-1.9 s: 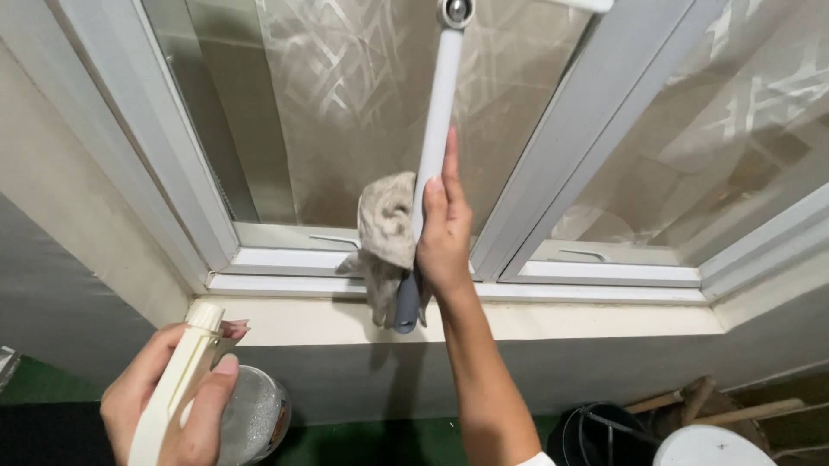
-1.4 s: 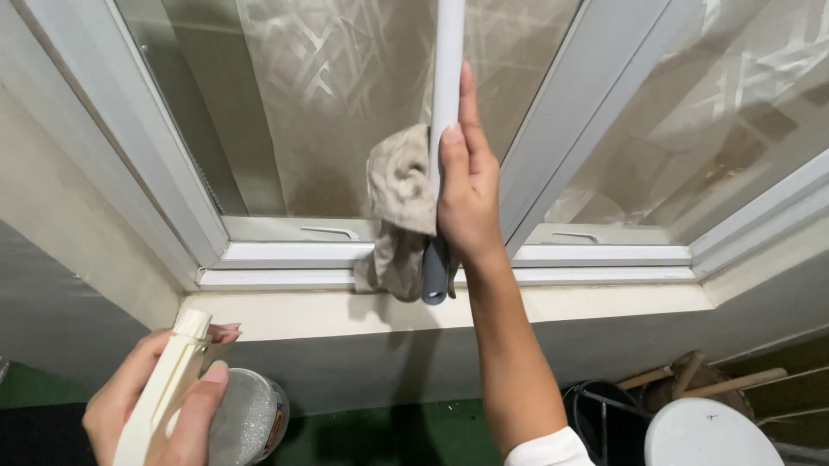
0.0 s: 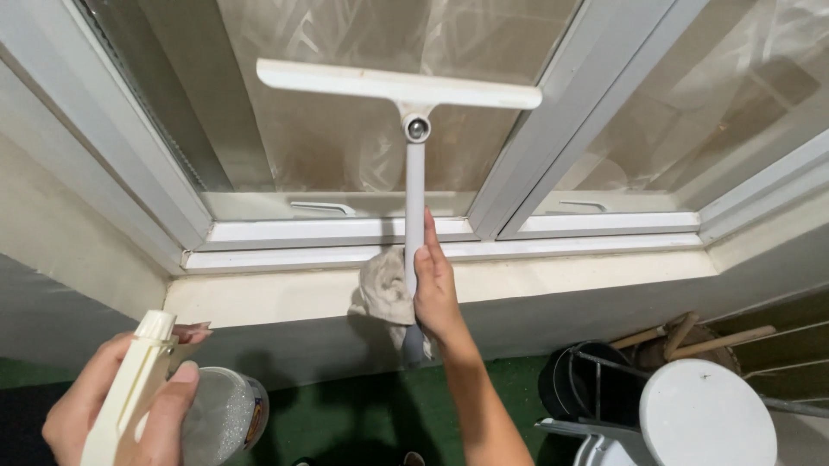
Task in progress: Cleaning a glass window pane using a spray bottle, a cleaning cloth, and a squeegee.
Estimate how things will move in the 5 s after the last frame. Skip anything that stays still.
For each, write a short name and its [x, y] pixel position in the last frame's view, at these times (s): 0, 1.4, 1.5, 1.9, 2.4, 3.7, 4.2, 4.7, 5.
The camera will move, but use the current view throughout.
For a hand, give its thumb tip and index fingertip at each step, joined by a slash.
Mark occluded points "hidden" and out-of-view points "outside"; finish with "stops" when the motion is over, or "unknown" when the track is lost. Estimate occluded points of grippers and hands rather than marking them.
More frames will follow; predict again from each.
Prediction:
white squeegee: [416, 175] [406, 209] [407, 220] [414, 228] [438, 118] [417, 204] [420, 180] [406, 225] [425, 215]
clear spray bottle with cream trigger: [179, 404] [106, 418] [101, 421] [74, 428] [274, 394] [385, 325] [397, 338] [387, 355] [369, 381]
gray cleaning cloth: [386, 287] [378, 303] [381, 310] [409, 327] [418, 242] [454, 317] [475, 317] [417, 369] [414, 310]
left hand: [193, 370]/[189, 335] [111, 388]/[123, 366] [104, 394]/[116, 369] [77, 408]/[86, 373] [309, 365]/[323, 329] [420, 318]/[424, 301] [423, 328]/[440, 315] [419, 339]/[416, 353] [396, 374]/[421, 343]
right hand: [421, 250]/[425, 212] [413, 269]/[414, 238] [413, 276]/[415, 246] [427, 299]/[432, 255] [417, 218]/[458, 163] [389, 276]/[428, 223] [408, 262]/[440, 208] [414, 285]/[422, 247] [425, 290]/[446, 242]

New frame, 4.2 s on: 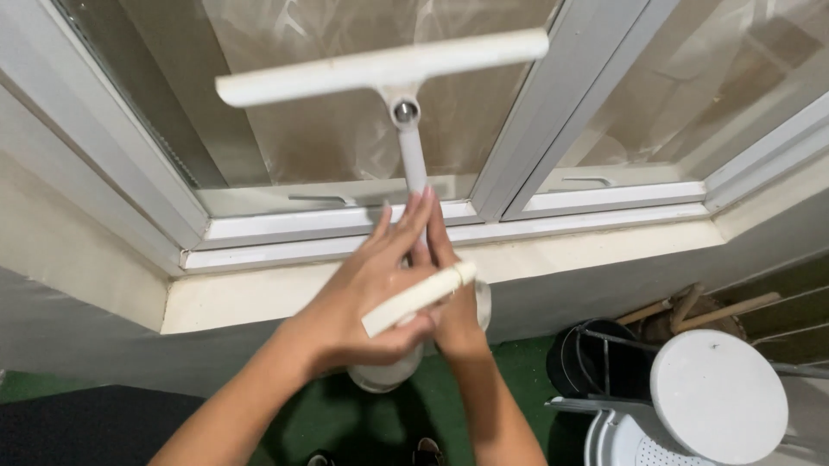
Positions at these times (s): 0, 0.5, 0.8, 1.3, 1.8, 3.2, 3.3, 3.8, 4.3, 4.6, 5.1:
white squeegee: [413, 162] [402, 212] [421, 200] [434, 264] [428, 275] outside outside outside outside outside [468, 32]
clear spray bottle with cream trigger: [399, 331] [390, 350] [372, 379] [202, 348] [271, 378] [406, 351] [400, 355] [390, 357] [385, 393] [390, 370] [389, 402]
gray cleaning cloth: [481, 304] [423, 362] [416, 301] [451, 341] [434, 356] [417, 117] [410, 126] [401, 106] [407, 162] [403, 134] [413, 192]
left hand: [426, 319]/[444, 305] [423, 330]/[421, 345] [400, 371]/[425, 335] [233, 328]/[243, 287] [295, 352]/[315, 322] [443, 342]/[466, 321] [438, 342]/[460, 325] [416, 349]/[445, 328] [420, 381]/[448, 366] [417, 364]/[449, 344] [423, 394]/[448, 379]
right hand: [406, 251]/[437, 191] [414, 275]/[421, 234] [426, 279]/[446, 228] [456, 328]/[460, 284] [442, 345]/[457, 303] [454, 68]/outside [446, 75]/outside [446, 48]/outside [450, 117]/[496, 42] [441, 81]/outside [449, 151]/[487, 85]

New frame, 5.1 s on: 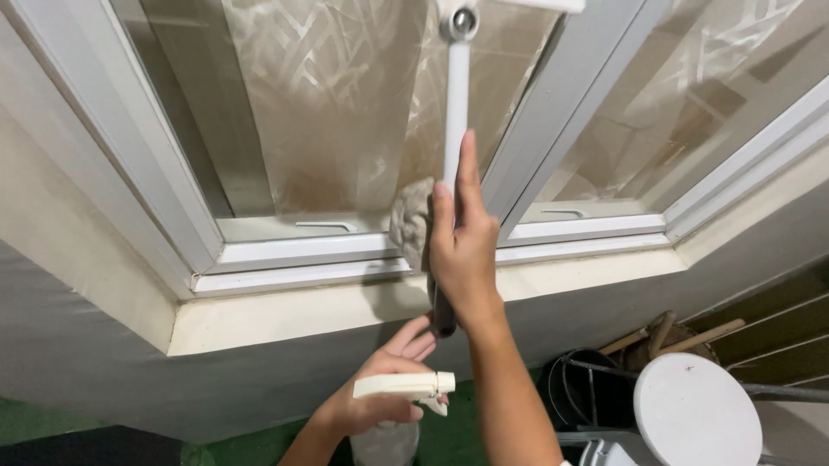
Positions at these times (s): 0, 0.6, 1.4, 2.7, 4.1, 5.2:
white squeegee: [457, 97] [436, 136] [431, 154] [458, 88] [461, 84] [448, 143]
clear spray bottle with cream trigger: [390, 419] [386, 432] [387, 441] [354, 444] [340, 465] outside
gray cleaning cloth: [412, 224] [403, 252] [404, 270] [420, 221] [416, 213] [415, 258]
left hand: [423, 408]/[443, 398] [412, 428]/[431, 416] [408, 443]/[432, 424] [382, 453]/[404, 442] [365, 464]/[393, 457] outside/[380, 465]
right hand: [443, 190]/[474, 137] [429, 215]/[454, 169] [429, 237]/[449, 188] [450, 181]/[478, 126] [452, 172]/[480, 116] [444, 223]/[464, 176]

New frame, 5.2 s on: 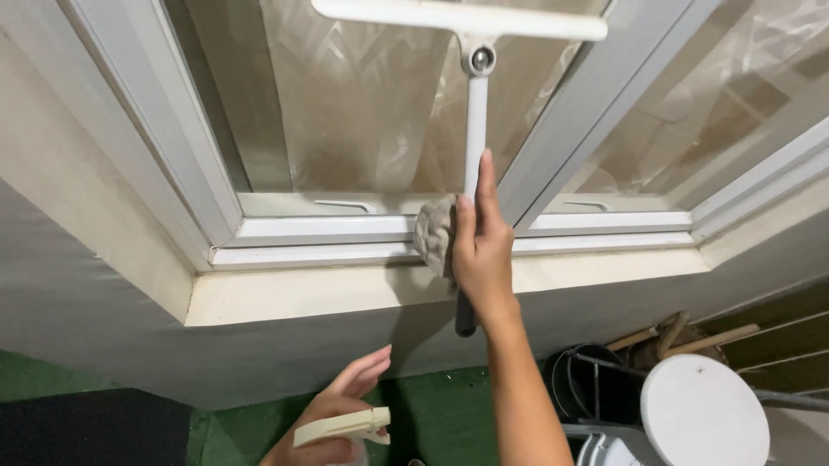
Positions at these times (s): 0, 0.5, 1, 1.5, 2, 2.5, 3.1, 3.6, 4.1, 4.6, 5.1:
white squeegee: [477, 119] [441, 198] [469, 174] [434, 241] [418, 307] [428, 349] [497, 104] [458, 127] [441, 217] [453, 144] [425, 242]
clear spray bottle with cream trigger: [339, 440] [298, 451] [294, 462] outside [272, 453] [287, 442] [222, 461] outside outside outside outside
gray cleaning cloth: [435, 236] [414, 289] [438, 279] [416, 328] [440, 393] [445, 431] [444, 229] [400, 233] [402, 310] [404, 252] [396, 319]
left hand: [362, 437]/[390, 436] [319, 452]/[333, 418] [321, 457]/[340, 433] [319, 460]/[346, 454] [287, 398]/[285, 343] [312, 429]/[327, 406] [232, 442]/[261, 419] [197, 421]/[179, 364] [195, 425]/[184, 370] [194, 458]/[217, 425] outside/[234, 443]
right hand: [467, 201]/[491, 154] [436, 264]/[455, 226] [468, 249]/[485, 209] [439, 300]/[448, 265] [436, 370]/[441, 323] [447, 413]/[452, 367] [484, 196]/[511, 149] [437, 206]/[463, 169] [431, 287]/[451, 252] [439, 221]/[463, 185] [422, 297]/[436, 267]

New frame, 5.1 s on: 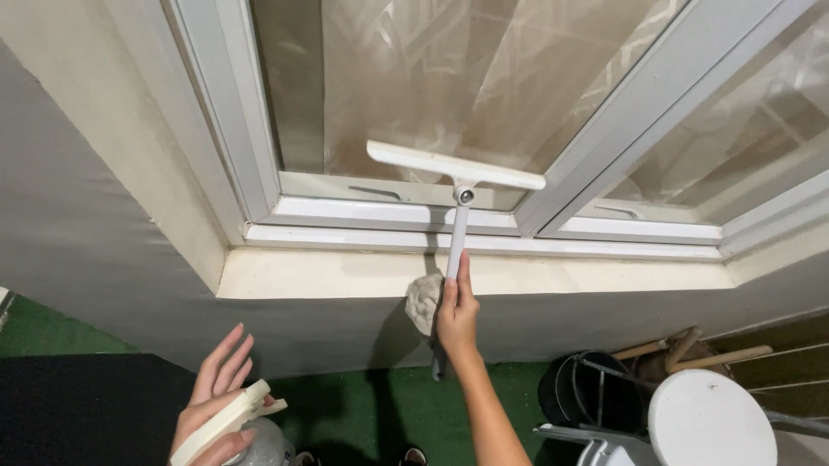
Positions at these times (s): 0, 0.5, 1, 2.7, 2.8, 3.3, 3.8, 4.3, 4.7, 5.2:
white squeegee: [459, 229] [459, 263] [457, 251] hidden [255, 362] [275, 364] [428, 294] [442, 226] [439, 240] [437, 254]
clear spray bottle with cream trigger: [242, 435] [259, 446] [261, 449] hidden [299, 415] [304, 424] [354, 390] [293, 416] [287, 424] [293, 424]
gray cleaning cloth: [424, 303] [440, 342] [431, 331] [435, 265] [426, 262] [387, 293] [410, 376] [405, 306] [408, 319] [419, 331]
left hand: [252, 424]/[273, 404] [266, 434]/[290, 412] [271, 436]/[291, 415] unknown
right hand: [451, 283]/[466, 255] [461, 318]/[471, 287] [455, 305]/[467, 275] [389, 240]/[385, 214] [379, 237]/[371, 212] [367, 298]/[358, 281] [426, 341]/[419, 345] [432, 264]/[427, 275] [432, 276]/[427, 286] [434, 288]/[432, 301]

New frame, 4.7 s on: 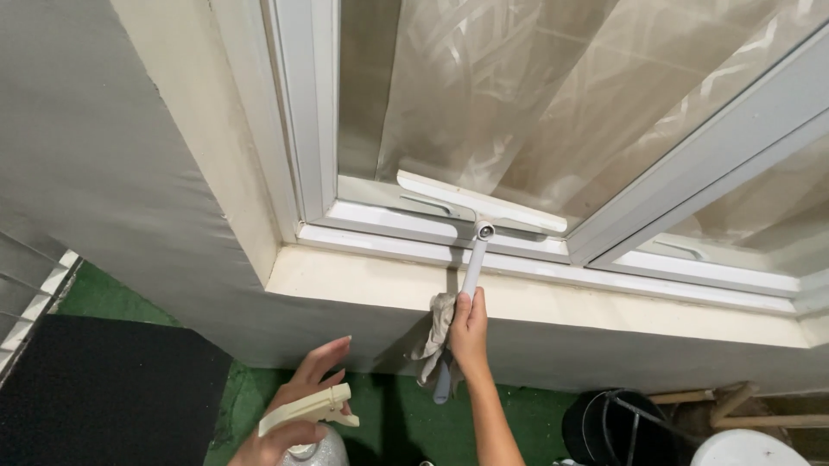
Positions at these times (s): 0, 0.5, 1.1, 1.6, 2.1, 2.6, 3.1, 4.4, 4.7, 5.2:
white squeegee: [475, 260] [472, 273] [481, 277] [503, 260] [495, 285] [492, 274] [504, 273] [511, 273] [660, 116] [565, 204]
clear spray bottle with cream trigger: [308, 432] [313, 433] [314, 444] [308, 442] [316, 435] [311, 438] [308, 441] [296, 425] stops
gray cleaning cloth: [435, 337] [445, 350] [463, 364] [475, 328] [480, 356] [471, 348] [485, 343] [493, 355] [576, 244] [515, 303]
left hand: [329, 413]/[352, 343] [328, 421]/[356, 350] [329, 436]/[361, 380] [326, 432]/[355, 376] [333, 438]/[363, 409] [329, 441]/[355, 411] [324, 441]/[340, 438] [325, 405]/[333, 351] [326, 398]/[334, 351] [321, 397]/[330, 354]
right hand: [464, 296]/[458, 305] [465, 308]/[462, 321] [479, 315]/[476, 330] [503, 292]/[493, 309] [499, 317]/[496, 338] [495, 304]/[488, 325] [508, 307]/[502, 328] [516, 310]/[511, 330] [651, 173]/[615, 204] [564, 247]/[547, 271]

